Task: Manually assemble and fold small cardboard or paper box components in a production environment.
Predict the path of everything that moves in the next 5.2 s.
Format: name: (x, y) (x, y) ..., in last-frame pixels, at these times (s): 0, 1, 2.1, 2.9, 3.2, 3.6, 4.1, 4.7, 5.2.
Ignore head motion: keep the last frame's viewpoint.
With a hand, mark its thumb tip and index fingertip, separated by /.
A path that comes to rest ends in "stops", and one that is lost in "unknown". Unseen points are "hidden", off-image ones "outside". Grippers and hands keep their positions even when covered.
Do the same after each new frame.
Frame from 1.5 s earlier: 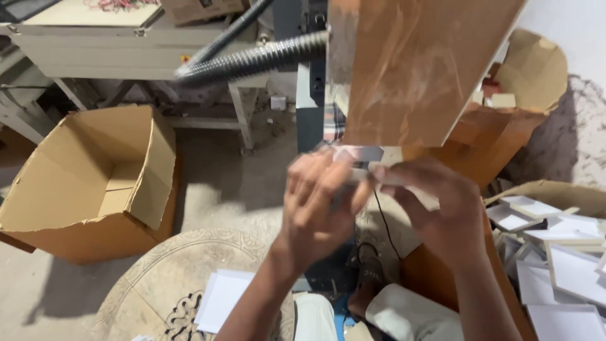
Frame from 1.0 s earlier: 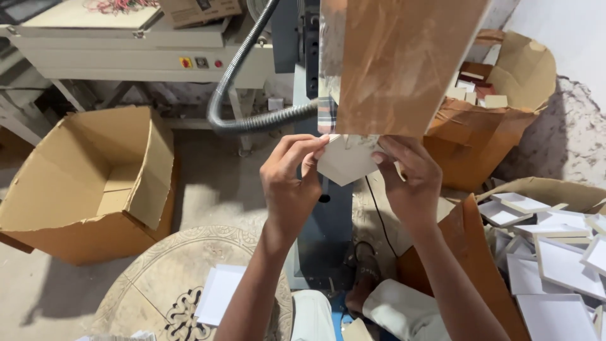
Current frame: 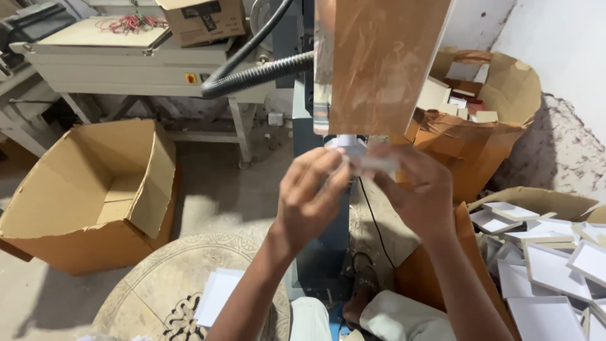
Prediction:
shallow white cardboard tray: (367, 164) (368, 244) (391, 323) (583, 287) stops
shallow white cardboard tray: hidden hidden (273, 306) (232, 301) (298, 271) (349, 166) (345, 165) (343, 158) (348, 161)
left hand: (336, 167)/(345, 159) (345, 323)/(309, 199) outside/(345, 272) (248, 306)/(245, 308) (273, 281)/(271, 280) (319, 161)/(318, 149) (318, 157)/(324, 141) (310, 154)/(317, 140) (317, 158)/(325, 143)
right hand: (368, 167)/(373, 148) (388, 299)/(396, 288) outside/(550, 300) (451, 314)/(474, 286) (364, 286)/(371, 250) (368, 176)/(377, 147) (368, 166)/(374, 146) (374, 161)/(371, 141) (377, 165)/(381, 144)

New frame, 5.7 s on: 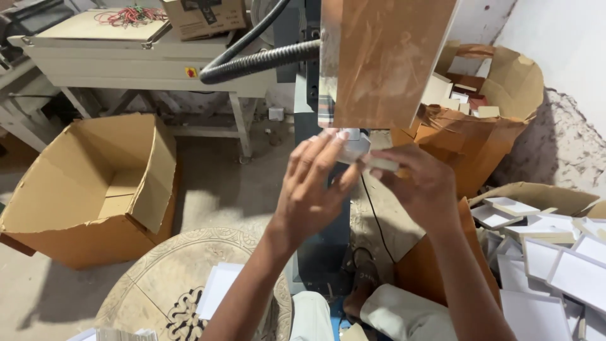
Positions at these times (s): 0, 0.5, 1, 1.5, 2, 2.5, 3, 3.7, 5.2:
shallow white cardboard tray: (369, 161) (346, 148) (358, 231) (380, 309) (385, 336) outside (563, 250) stops
shallow white cardboard tray: (218, 289) (218, 289) (218, 289) (218, 289) (218, 289) (218, 289) (230, 294) (349, 157) (343, 152)
left hand: (334, 158)/(345, 146) (318, 141)/(321, 129) (336, 293)/(315, 187) outside/(328, 274) outside/(339, 289) outside/(342, 279) (253, 306)/(246, 306) (316, 153)/(316, 133) (307, 148)/(314, 130)
right hand: (378, 163)/(384, 141) (374, 148)/(380, 128) (400, 264)/(405, 257) outside/(442, 310) outside/(483, 292) outside/(492, 293) outside/(526, 321) (366, 158)/(373, 131) (365, 152)/(371, 134)

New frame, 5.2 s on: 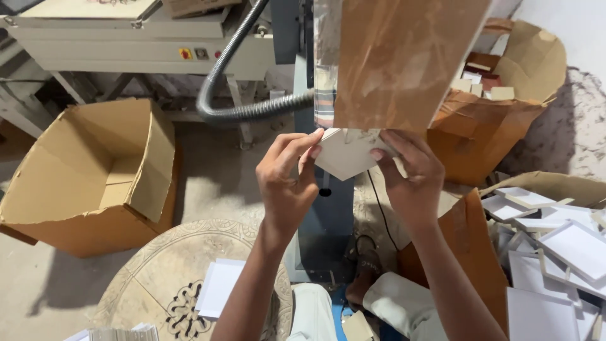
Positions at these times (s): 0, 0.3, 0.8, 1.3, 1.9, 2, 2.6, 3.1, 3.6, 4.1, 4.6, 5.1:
shallow white cardboard tray: (348, 152) (367, 162) (350, 153) (379, 164) (353, 155) (354, 160) (384, 315) outside (416, 339) outside outside hidden
left hand: (312, 150)/(320, 130) (341, 158)/(349, 148) (304, 154)/(323, 132) (333, 163)/(353, 149) (314, 156)/(318, 138) (325, 169)/(311, 138) outside/(307, 239) outside/(329, 280) outside/(343, 286) outside/(350, 292) (251, 308)/(243, 314) (252, 298)/(244, 303)
right hand: (375, 153)/(381, 133) (379, 163)/(391, 140) (381, 151)/(385, 135) (385, 164)/(400, 136) (379, 153)/(384, 133) (383, 172)/(387, 154) outside/(429, 290) outside/(496, 276) outside/(482, 286) outside/(485, 288) (535, 321)/(568, 295) (421, 215)/(426, 198)

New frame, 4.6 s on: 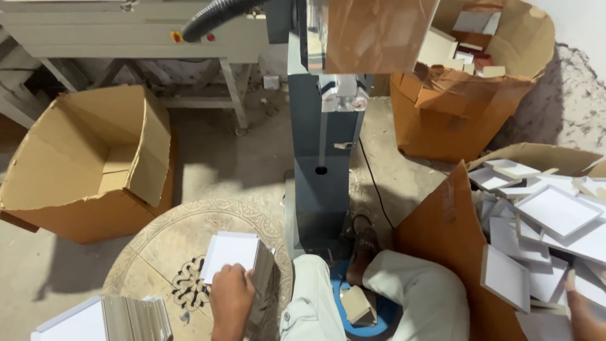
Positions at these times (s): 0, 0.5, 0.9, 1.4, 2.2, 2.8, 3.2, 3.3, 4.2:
shallow white cardboard tray: (231, 257) (229, 256) (227, 256) (227, 258) (314, 219) (347, 115) (343, 121) stops
left hand: (251, 271)/(243, 277) (251, 262)/(244, 267) (249, 262)/(243, 267) (249, 264)/(242, 268) (282, 228)/(278, 226) (317, 103)/(316, 86) (313, 109)/(321, 93) stops
right hand: (516, 270)/(547, 245) (408, 169)/(414, 154) (348, 89)/(356, 76) (346, 83)/(356, 63) (349, 232)/(350, 187) (375, 113)/(378, 93) (373, 115)/(373, 96) (373, 114)/(373, 97) (374, 119)/(375, 98)

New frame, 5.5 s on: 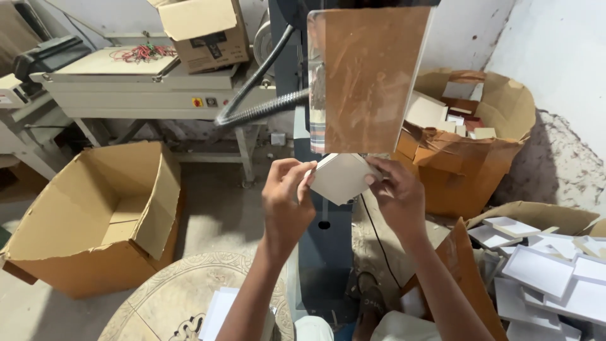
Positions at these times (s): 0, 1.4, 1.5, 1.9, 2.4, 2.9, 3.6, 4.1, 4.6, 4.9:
shallow white cardboard tray: (340, 177) (371, 285) (371, 295) (385, 334) (574, 295) stops
shallow white cardboard tray: (220, 314) (220, 314) (220, 314) (220, 314) (230, 318) (326, 285) (338, 182) stops
left hand: (308, 178)/(315, 161) outside/(312, 230) outside/(313, 239) outside/(334, 277) (256, 328)/(250, 328) (297, 290)/(295, 286) (311, 180)/(317, 163) (318, 185)/(329, 170) (308, 184)/(313, 169) (308, 183)/(317, 168)
right hand: (367, 178)/(370, 160) (382, 335)/(382, 333) outside outside/(445, 292) outside (355, 294)/(359, 256) (359, 176)/(360, 163) (359, 188)/(362, 173) (362, 186)/(362, 169) (362, 185)/(365, 168)

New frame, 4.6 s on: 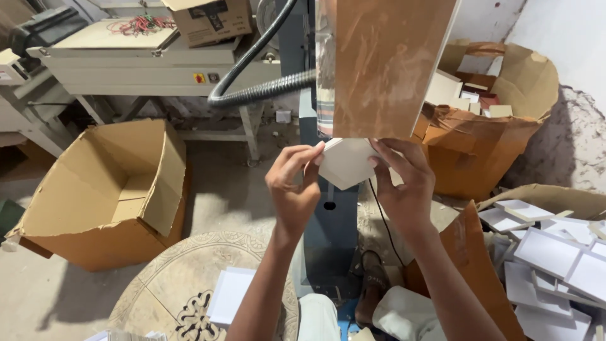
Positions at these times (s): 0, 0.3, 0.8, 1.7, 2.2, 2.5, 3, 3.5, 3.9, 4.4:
shallow white cardboard tray: (347, 161) (347, 159) (348, 158) (349, 156) (367, 188) (372, 239) (379, 278) (533, 245) stops
shallow white cardboard tray: (230, 296) (230, 296) (230, 296) (230, 296) (230, 296) (230, 296) (230, 296) (238, 296) (239, 291) (345, 230)
left hand: (317, 157)/(322, 142) (317, 155)/(328, 140) (318, 156)/(325, 138) (321, 152)/(325, 139) (338, 210)/(320, 155) (343, 301)/(322, 198) (345, 326)/(327, 224) (261, 301)/(258, 302) (257, 296)/(255, 299) (312, 225)/(309, 220)
right hand: (373, 159)/(374, 141) (373, 158)/(377, 142) (374, 159)/(373, 136) (375, 155)/(376, 136) (389, 210)/(386, 192) (387, 286)/(389, 272) (412, 337)/(436, 239) unknown

